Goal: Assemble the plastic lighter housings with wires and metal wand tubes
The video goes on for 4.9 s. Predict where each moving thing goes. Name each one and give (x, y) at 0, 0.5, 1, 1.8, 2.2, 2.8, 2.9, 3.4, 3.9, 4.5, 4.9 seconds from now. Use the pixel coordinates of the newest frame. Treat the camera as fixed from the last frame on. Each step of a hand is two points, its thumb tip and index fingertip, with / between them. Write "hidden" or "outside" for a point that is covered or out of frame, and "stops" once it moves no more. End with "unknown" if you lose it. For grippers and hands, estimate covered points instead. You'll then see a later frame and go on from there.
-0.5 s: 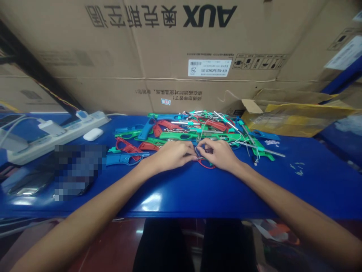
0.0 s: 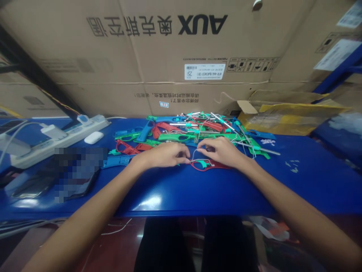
small white plastic piece: hidden hidden hidden hidden (273, 143) (245, 143) (239, 143) (202, 144) stops
left hand: (189, 161)/(190, 159) (190, 159)/(194, 154) (192, 150)/(190, 152) (194, 144)/(190, 142) (189, 142)/(188, 140) (191, 136)/(197, 135) (194, 139)/(200, 139) (196, 140)/(198, 140) stops
right hand: (199, 149)/(197, 150) (202, 152)/(202, 153) (206, 144)/(202, 139) (272, 141)/(276, 145) (264, 145)/(281, 148) (218, 132)/(219, 133) (212, 135)/(213, 138) (206, 141)/(206, 145) (207, 140)/(207, 145) stops

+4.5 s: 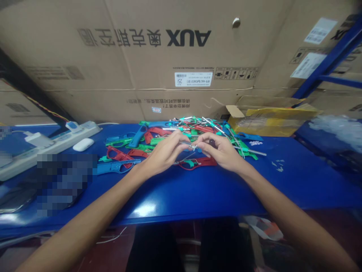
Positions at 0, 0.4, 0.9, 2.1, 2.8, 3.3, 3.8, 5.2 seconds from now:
metal wand tube with green collar and wires: hidden hidden hidden (175, 163) (160, 165) (149, 167) stops
left hand: (187, 145)/(190, 146) (187, 145)/(190, 146) (186, 145)/(190, 145) (186, 148)/(195, 138) (189, 147)/(192, 142) (192, 151)/(194, 145) (195, 150)/(195, 144) (196, 154)/(203, 144)
right hand: (198, 144)/(198, 148) (198, 146)/(199, 148) (197, 147)/(198, 149) (198, 140)/(199, 142) (198, 141)/(199, 146) (200, 145)/(201, 150) (202, 144)/(204, 149) (193, 153)/(187, 151)

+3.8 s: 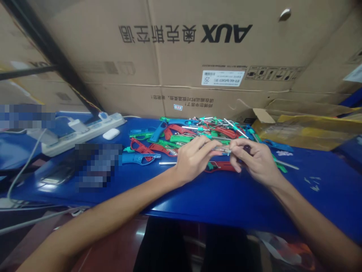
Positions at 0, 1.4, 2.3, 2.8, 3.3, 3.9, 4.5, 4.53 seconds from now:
metal wand tube with green collar and wires: (174, 163) (175, 164) (166, 162) (163, 162) hidden hidden hidden hidden
small white plastic piece: (226, 150) (221, 149) (218, 158) (216, 162) (213, 157) stops
left hand: (221, 153)/(220, 146) (221, 157)/(231, 148) (212, 147)/(213, 140) (209, 158)/(206, 157) (208, 155)/(211, 155) (209, 156)/(210, 159) stops
right hand: (230, 147)/(229, 153) (217, 155)/(210, 152) (219, 156)/(214, 158) (222, 166)/(220, 165) (220, 162)/(214, 159) (218, 161)/(214, 158) stops

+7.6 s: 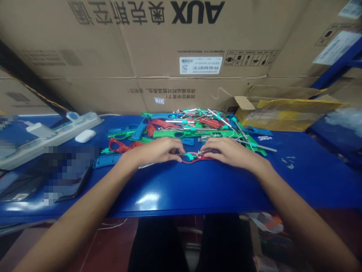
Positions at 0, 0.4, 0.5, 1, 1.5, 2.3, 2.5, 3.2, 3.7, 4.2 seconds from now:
left hand: (184, 160)/(184, 159) (182, 159)/(188, 153) (182, 159)/(190, 152) (184, 158)/(189, 158) (183, 158)/(188, 158) (187, 156)/(190, 154) (184, 156)/(189, 153) (182, 153)/(185, 155) (184, 155)/(183, 154) (184, 156)/(183, 156)
right hand: (204, 155)/(199, 154) (205, 155)/(200, 154) (205, 155)/(201, 154) (205, 154)/(200, 153) (204, 156)/(198, 153) (200, 157)/(195, 153) (200, 158)/(193, 154) (195, 159)/(189, 152) (191, 161)/(189, 153) (190, 159)/(193, 154)

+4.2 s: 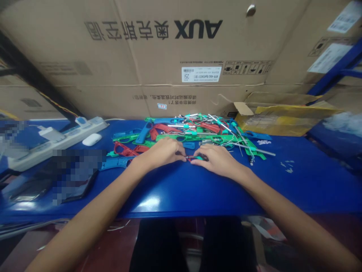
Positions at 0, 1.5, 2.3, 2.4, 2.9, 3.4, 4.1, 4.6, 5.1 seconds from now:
red lighter housing half with green trigger: (199, 159) (206, 162) stops
red lighter housing cover half: hidden (227, 134) (224, 119) (226, 118) (225, 121) (225, 123) (210, 124) (210, 139) (206, 155)
left hand: (185, 159)/(184, 159) (168, 127)/(170, 128) (176, 130)/(178, 130) (175, 130)/(178, 130) (174, 131)/(176, 131) (172, 130)/(175, 131) (188, 137)/(188, 125) (186, 142)/(193, 136) (187, 150)/(190, 150)
right hand: (192, 162)/(194, 158) (223, 137)/(222, 137) (236, 114)/(232, 119) (235, 115)/(232, 118) (228, 124)/(230, 126) (225, 118)/(231, 122) (205, 131)/(204, 133) (205, 143)/(204, 135) (209, 160)/(208, 156)

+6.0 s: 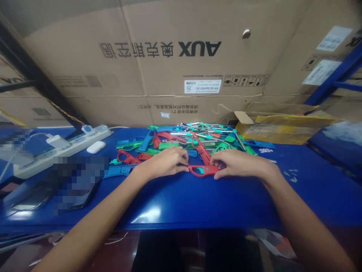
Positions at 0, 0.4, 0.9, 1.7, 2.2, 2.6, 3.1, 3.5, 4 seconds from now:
red lighter housing half with green trigger: (207, 172) (208, 173) (208, 172) (200, 155) (205, 143) (199, 148) (197, 148) (197, 147) (184, 151)
metal wand tube with green collar and wires: hidden hidden hidden (157, 144) (164, 117) (158, 126) (165, 125) (162, 123) (164, 113)
red lighter housing cover half: (209, 170) (209, 171) (209, 170) (201, 154) (206, 142) (200, 147) (198, 148) (198, 147) (185, 152)
left hand: (190, 171)/(190, 170) (190, 171)/(189, 169) (191, 167)/(188, 171) (183, 151)/(186, 155) (190, 148)/(189, 137) (164, 122)/(169, 127) (179, 129)/(186, 134) (179, 128)/(185, 134) (187, 132)/(189, 137)
right hand: (214, 178)/(214, 170) (214, 178)/(217, 171) (217, 178)/(219, 173) (203, 161)/(209, 159) (207, 149)/(207, 149) (204, 155)/(205, 155) (202, 156)/(207, 163) (198, 154)/(201, 156) (207, 146)/(204, 146)

